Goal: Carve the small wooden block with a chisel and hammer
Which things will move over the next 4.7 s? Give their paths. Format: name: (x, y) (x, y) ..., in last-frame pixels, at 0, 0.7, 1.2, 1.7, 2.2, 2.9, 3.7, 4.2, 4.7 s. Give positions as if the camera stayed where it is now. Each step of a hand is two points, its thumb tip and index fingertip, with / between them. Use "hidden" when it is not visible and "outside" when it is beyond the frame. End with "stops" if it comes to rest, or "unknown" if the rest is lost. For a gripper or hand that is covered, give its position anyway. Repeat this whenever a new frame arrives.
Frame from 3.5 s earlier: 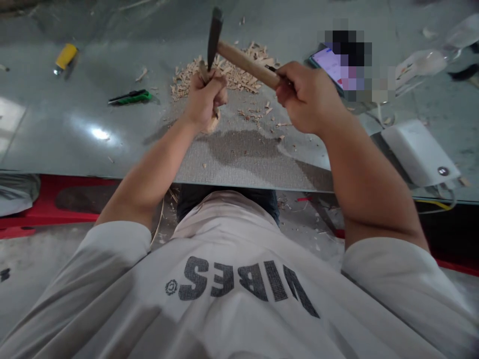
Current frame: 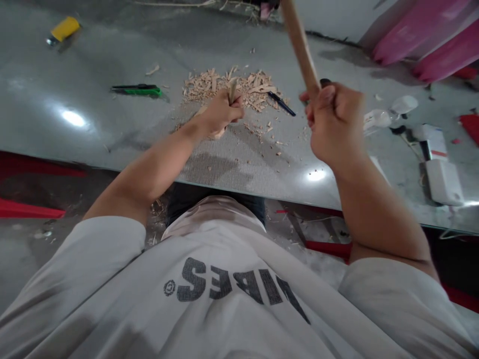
wooden-handled hammer: (298, 40) (267, 81) (283, 55) (300, 47) (281, 67) (259, 90) (258, 90) (278, 80) (265, 85)
thin metal chisel: (231, 100) (231, 99) (233, 100) (222, 98) (227, 104) (223, 101) (224, 102) (220, 96) (229, 101)
small wooden block: (217, 133) (217, 133) (217, 133) (217, 133) (217, 133) (217, 133) (217, 133) (217, 133) (228, 137)
left hand: (243, 115)/(226, 105) (245, 114)/(227, 106) (243, 117)/(226, 108) (242, 107)/(218, 103) (237, 124)/(216, 113) (231, 119)/(216, 111) (237, 122)/(215, 115) (228, 117)/(206, 104) (245, 111)/(224, 114)
right hand: (311, 79)/(301, 108) (280, 107)/(294, 122) (286, 103)/(294, 115) (293, 90)/(283, 102) unknown

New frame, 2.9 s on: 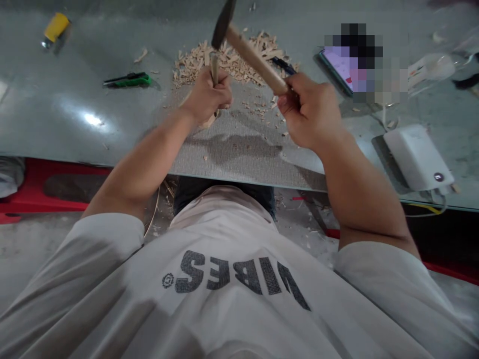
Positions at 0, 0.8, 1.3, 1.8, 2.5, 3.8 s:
wooden-handled hammer: (251, 56) (250, 56) (274, 37) (259, 48) (243, 62) (241, 65)
thin metal chisel: (215, 80) (215, 80) (207, 73) (219, 77) (202, 73) (217, 94)
small wooden block: (206, 120) (206, 120) (206, 120) (222, 121) (225, 110) (229, 112)
left hand: (228, 100)/(208, 92) (232, 102)/(208, 98) (217, 97)/(195, 86) (239, 87)/(215, 94) (226, 67)/(203, 83) (242, 102)/(210, 109)
right hand: (272, 94)/(277, 103) (262, 101)/(276, 112) (273, 76)/(274, 100) (257, 92)/(265, 108) (248, 102)/(261, 114) (248, 107)/(263, 113)

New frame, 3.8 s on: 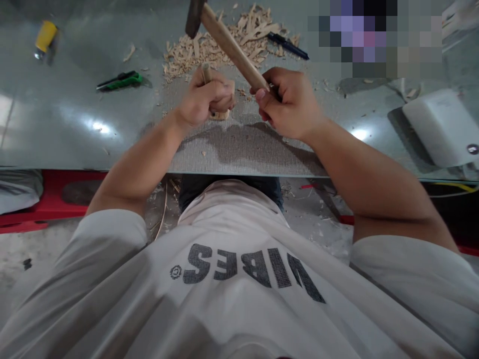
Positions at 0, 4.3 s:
wooden-handled hammer: (231, 48) (262, 46)
thin metal chisel: (208, 85) (199, 63)
small wooden block: (222, 103) (213, 91)
left hand: (235, 89)/(204, 102) (217, 64)/(200, 81)
right hand: (244, 94)/(260, 99) (274, 79)/(278, 83)

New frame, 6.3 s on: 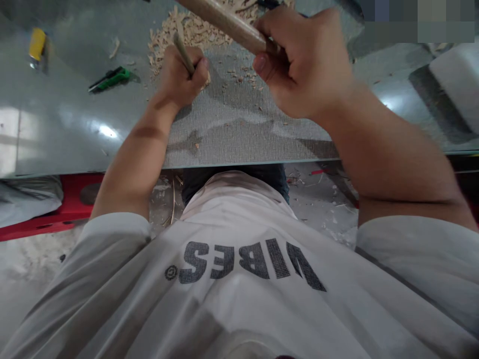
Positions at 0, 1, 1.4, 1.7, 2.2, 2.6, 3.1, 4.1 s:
wooden-handled hammer: (223, 18) (250, 13) (255, 11) (252, 11) (232, 8) (210, 23) outside (212, 18)
thin metal chisel: (188, 63) (184, 55) (185, 55) (184, 55) (174, 48) (180, 52) (184, 55) (181, 51)
left hand: (207, 61)/(194, 80) (203, 56)/(184, 76) (205, 58)/(192, 82) (205, 59)/(189, 80) (192, 45)/(181, 66) (202, 49)/(183, 74) (204, 57)/(184, 76) (202, 56)/(180, 74)
right hand: (257, 68)/(251, 54) (258, 52)/(251, 51) (256, 53)/(251, 56) (256, 55)/(255, 60) (259, 59)/(254, 62) (253, 74)/(252, 69) (258, 56)/(260, 61) (253, 73)/(249, 63)

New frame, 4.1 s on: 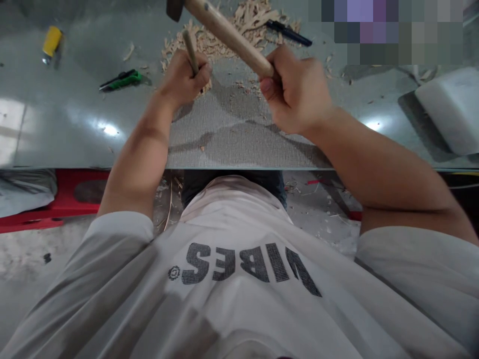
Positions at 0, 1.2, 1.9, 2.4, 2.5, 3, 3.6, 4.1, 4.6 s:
wooden-handled hammer: (226, 34) (229, 33) (237, 29) (224, 38) (223, 50) (221, 46) (227, 45) (245, 16) (224, 39)
left hand: (213, 66)/(191, 80) (212, 64)/(192, 82) (211, 67)/(190, 79) (212, 65)/(191, 84) (211, 66)/(192, 84) (213, 70)/(193, 86) (213, 72)/(190, 83) (211, 72)/(218, 85) (213, 63)/(195, 82)
right hand: (261, 85)/(257, 76) (260, 84)/(259, 76) (260, 81)/(258, 72) (258, 88)/(257, 74) (258, 90)/(257, 78) (256, 92)/(254, 82) (259, 86)/(259, 86) (265, 73)/(263, 78) (257, 88)/(254, 81)

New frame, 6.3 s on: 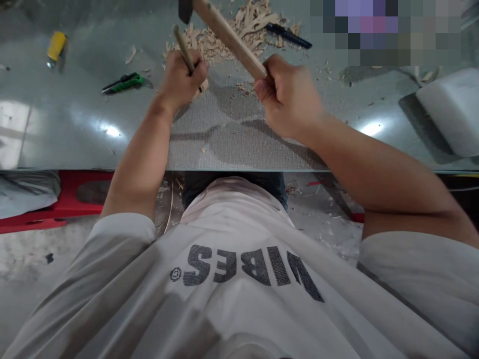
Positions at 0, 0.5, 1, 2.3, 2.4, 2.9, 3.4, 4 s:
wooden-handled hammer: (228, 38) (219, 57) (222, 41) (229, 32) (263, 18) (227, 30) (226, 44) (228, 31)
left hand: (208, 61)/(190, 78) (212, 67)/(201, 87) (213, 69)/(203, 89) (214, 66)/(193, 82) (213, 66)/(193, 82) (216, 64)/(200, 81) (213, 60)/(200, 75) (213, 66)/(203, 78)
right hand: (257, 85)/(256, 88) (253, 97)/(250, 89) (255, 94)/(252, 92) (257, 77)/(257, 83) (259, 69)/(257, 75) (256, 81)/(266, 86) (245, 89)/(263, 93) (246, 83)/(263, 90)

